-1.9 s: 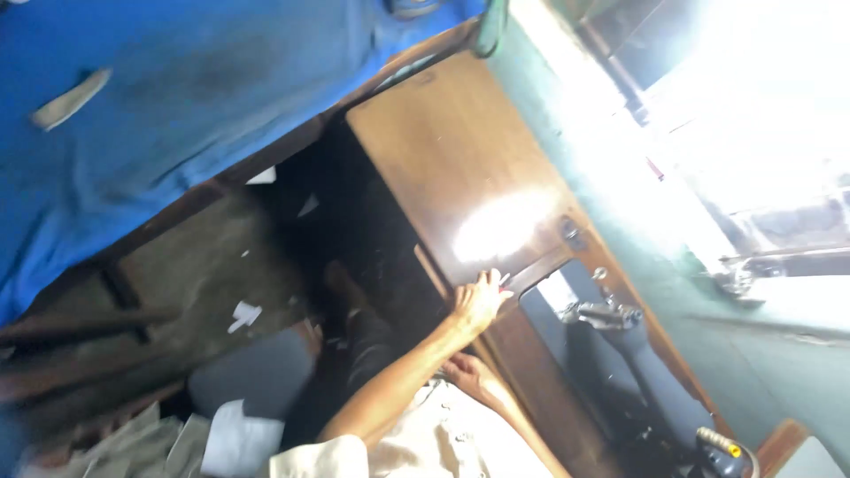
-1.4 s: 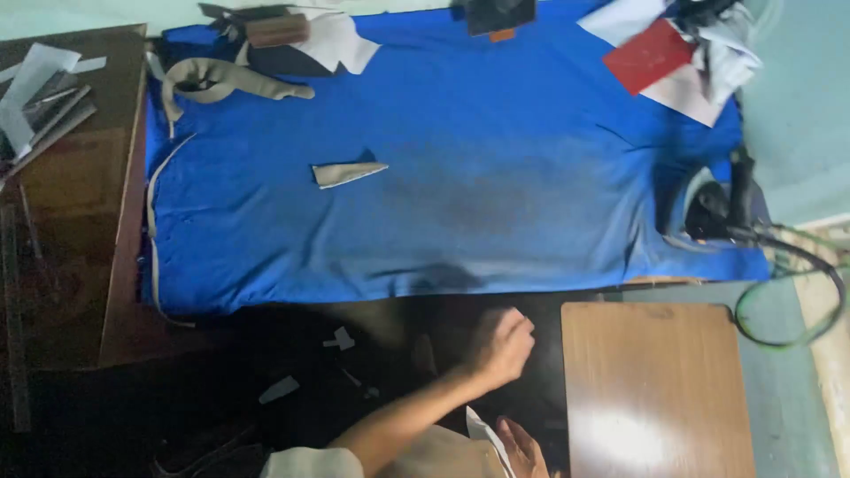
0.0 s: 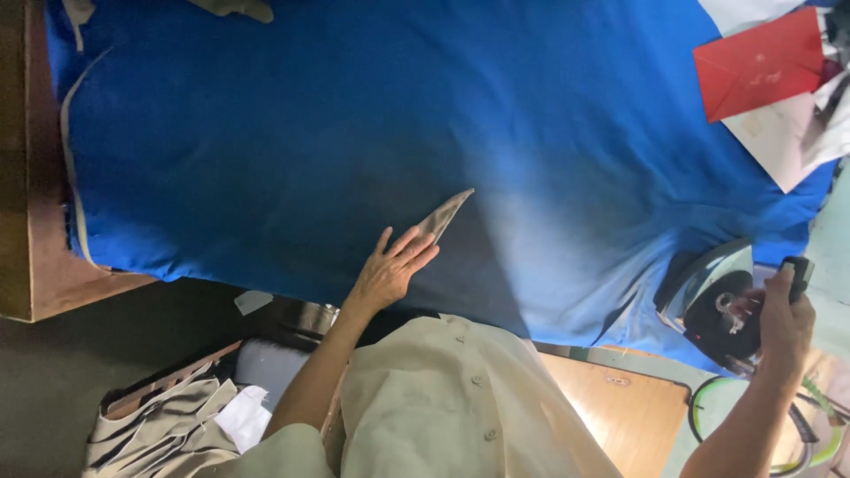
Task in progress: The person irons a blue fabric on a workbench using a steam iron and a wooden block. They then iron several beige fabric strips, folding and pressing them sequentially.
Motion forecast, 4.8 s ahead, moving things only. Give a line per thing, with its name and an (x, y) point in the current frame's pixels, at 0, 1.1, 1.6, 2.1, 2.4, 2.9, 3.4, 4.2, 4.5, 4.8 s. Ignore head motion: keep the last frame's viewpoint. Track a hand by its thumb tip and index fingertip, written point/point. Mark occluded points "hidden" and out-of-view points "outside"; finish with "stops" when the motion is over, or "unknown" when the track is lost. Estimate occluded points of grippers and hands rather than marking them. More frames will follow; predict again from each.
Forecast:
steam iron: (724, 308) (428, 256) (396, 209) (368, 175) (364, 162) (357, 149) (380, 208) (370, 203) (380, 198) (321, 120)
wooden block: outside outside outside outside outside (274, 43) (202, 134) (211, 132) (211, 115) (216, 111)
triangular beige fabric piece: (440, 219) (340, 188) (316, 136) hidden hidden hidden (236, 114) stops
left hand: (405, 258)/(436, 243) (365, 231)/(380, 207) (343, 179)/(353, 160) outside outside (278, 41)/outside (309, 199)/(299, 170) (257, 148)/(220, 96) (253, 119)/(221, 79) (258, 113)/(224, 73)
right hand: (788, 266)/(756, 291) (399, 268)/(429, 264) (347, 208)/(381, 222) (319, 168)/(354, 184) (314, 151)/(352, 175) (306, 136)/(344, 161) (331, 197)/(371, 220) (323, 193)/(361, 217) (325, 185)/(369, 209) (268, 104)/(308, 129)

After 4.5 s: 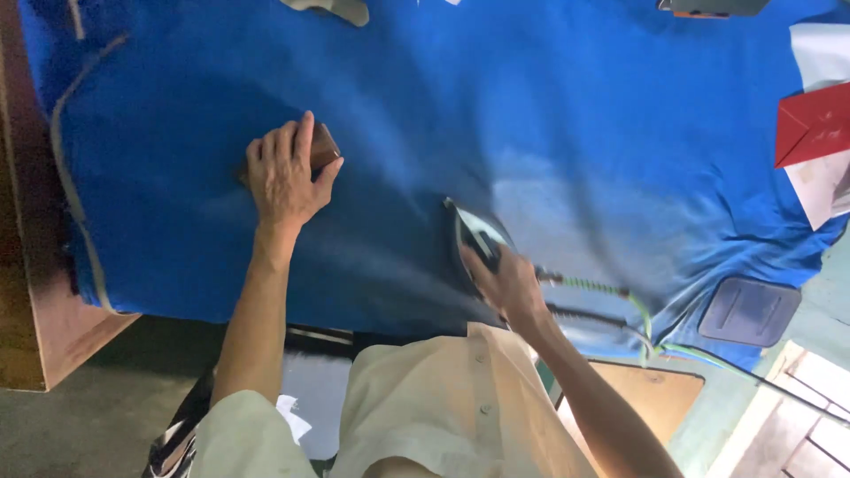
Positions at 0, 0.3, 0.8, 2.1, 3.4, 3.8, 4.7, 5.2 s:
steam iron: (483, 247) (439, 171) (510, 283) (502, 254) (477, 213) (452, 179) (531, 300) (565, 312)
wooden block: (292, 155) (294, 149) (309, 168) (309, 168) (309, 168) (307, 166) (438, 200) (470, 245)
triangular beige fabric piece: (481, 253) (481, 253) (481, 253) (471, 207) hidden (498, 248) stops
left hand: (344, 160)/(310, 114) (344, 149)/(314, 107) (439, 216)/(419, 170) (453, 192)/(442, 175) (407, 176)/(409, 162) (357, 161)/(328, 129) (464, 239)/(485, 207) (487, 274)/(518, 254)
right hand: (456, 253)/(483, 266) (403, 168)/(438, 192) (482, 292)/(500, 296) (478, 269)/(503, 280) (449, 220)/(477, 232) (419, 178)/(454, 205) (501, 319)/(521, 329) (555, 335)/(568, 327)

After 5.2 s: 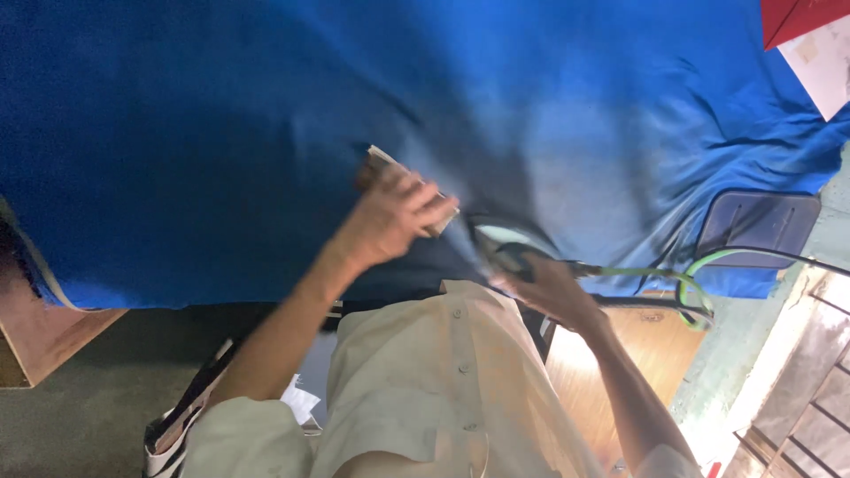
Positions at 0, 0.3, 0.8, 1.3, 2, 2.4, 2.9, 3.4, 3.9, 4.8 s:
steam iron: (511, 256) (603, 228) (608, 211) (585, 226) (439, 226) (370, 173) (331, 172) (336, 188) (333, 194) (420, 212)
wooden block: (402, 197) (415, 190) (305, 3) stops
triangular beige fabric piece: (414, 182) (414, 182) (405, 200) (441, 215) (424, 192) (454, 199) (434, 221) (441, 216) (442, 218) hidden
left hand: (429, 226)/(454, 200) (440, 218)/(468, 199) (437, 198)/(432, 200) (412, 229)/(405, 216) (388, 176)/(356, 153) (353, 226)/(354, 221) (480, 266)/(459, 225) (482, 262)/(460, 223) (482, 267)/(461, 225) (335, 235)/(333, 225)
right hand: (498, 282)/(520, 273) (642, 182)/(619, 221) (649, 157)/(628, 194) (609, 186)/(599, 218) (407, 244)/(445, 248) (322, 203)/(370, 195) (294, 208)/(348, 187) (290, 199)/(346, 191) (289, 203)/(347, 195) (391, 231)/(429, 224)

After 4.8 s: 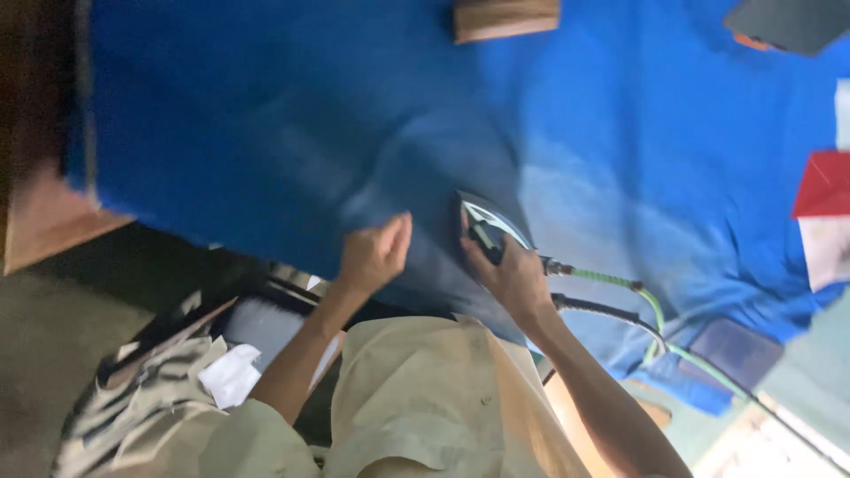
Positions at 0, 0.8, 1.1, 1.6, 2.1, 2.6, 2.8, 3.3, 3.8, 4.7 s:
steam iron: (495, 239) (473, 228) (475, 252) (473, 196) (514, 261) (537, 274) (540, 278) (593, 316) (558, 275) (543, 305)
wooden block: (506, 17) (482, 72) (366, 154) (375, 150) (445, 190) (445, 187) (445, 188) (483, 238) (405, 166) (385, 137)
triangular beige fabric piece: hidden hidden hidden hidden (494, 229) (494, 229) (494, 229) (494, 229) (494, 229) (509, 248)
left hand: (408, 231)/(408, 222) (478, 81)/(501, 41) (417, 147)/(398, 119) (416, 153)/(402, 110) (465, 220)/(488, 188) (465, 219)/(488, 188) (468, 219)/(488, 188) (498, 269)/(525, 247) (449, 189)/(454, 155) (505, 216)/(496, 179)
right hand: (463, 247)/(496, 253) (461, 221)/(492, 236) (459, 250)/(476, 259) (439, 201)/(469, 213) (484, 274)/(505, 289) (503, 301)/(527, 308) (508, 304)/(529, 309) (575, 344)/(594, 323) (530, 290)/(556, 290) (507, 321)/(540, 343)

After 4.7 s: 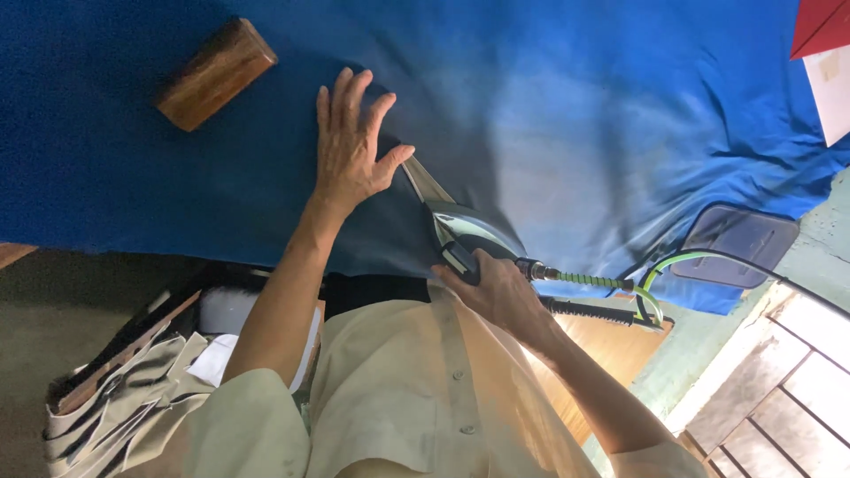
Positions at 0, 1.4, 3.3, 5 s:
steam iron: (471, 244) (444, 213) (714, 260) (714, 260)
wooden block: (216, 74) (317, 113) (404, 34) (404, 34)
triangular beige fabric piece: (426, 183) (400, 155) (483, 223) hidden
left hand: (414, 144)/(392, 98) (363, 131)/(364, 93) (489, 226)/(480, 219) (160, 152)/(153, 140)
right hand: (437, 271)/(482, 288) (403, 242)/(444, 239) (565, 272)/(527, 244) unknown

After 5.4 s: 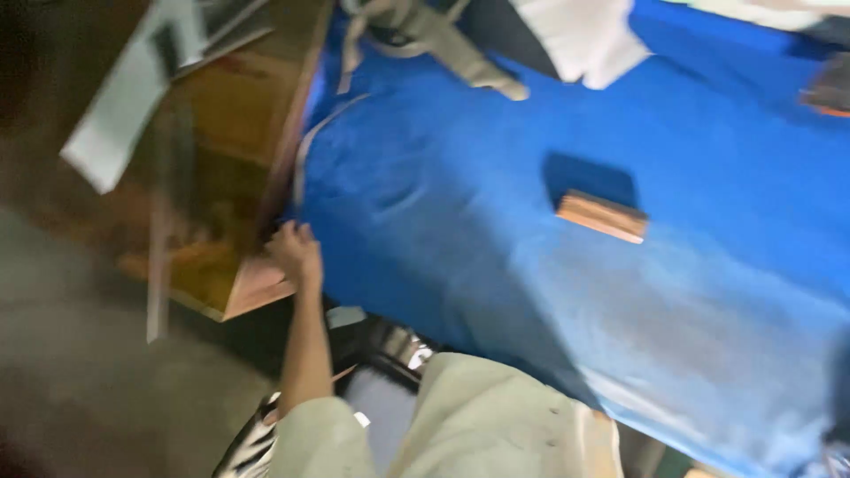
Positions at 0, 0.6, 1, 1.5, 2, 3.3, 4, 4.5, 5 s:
steam iron: outside outside outside outside outside (655, 374) (604, 313) (572, 287) (552, 268)
short narrow beige fabric strip: hidden (491, 299) (537, 266) (561, 292) (572, 296) (571, 293) (538, 260) (526, 245) (510, 229)
long narrow beige fabric strip: (307, 139) (461, 281) (469, 151) (468, 178) stops
left hand: (305, 228)/(294, 228) (450, 290)/(481, 294) (486, 196)/(492, 200) (584, 334)/(606, 320) (593, 342)/(608, 321) (559, 313)/(580, 295) (512, 262)/(527, 248) (514, 237)/(506, 228) (506, 222)/(497, 225)

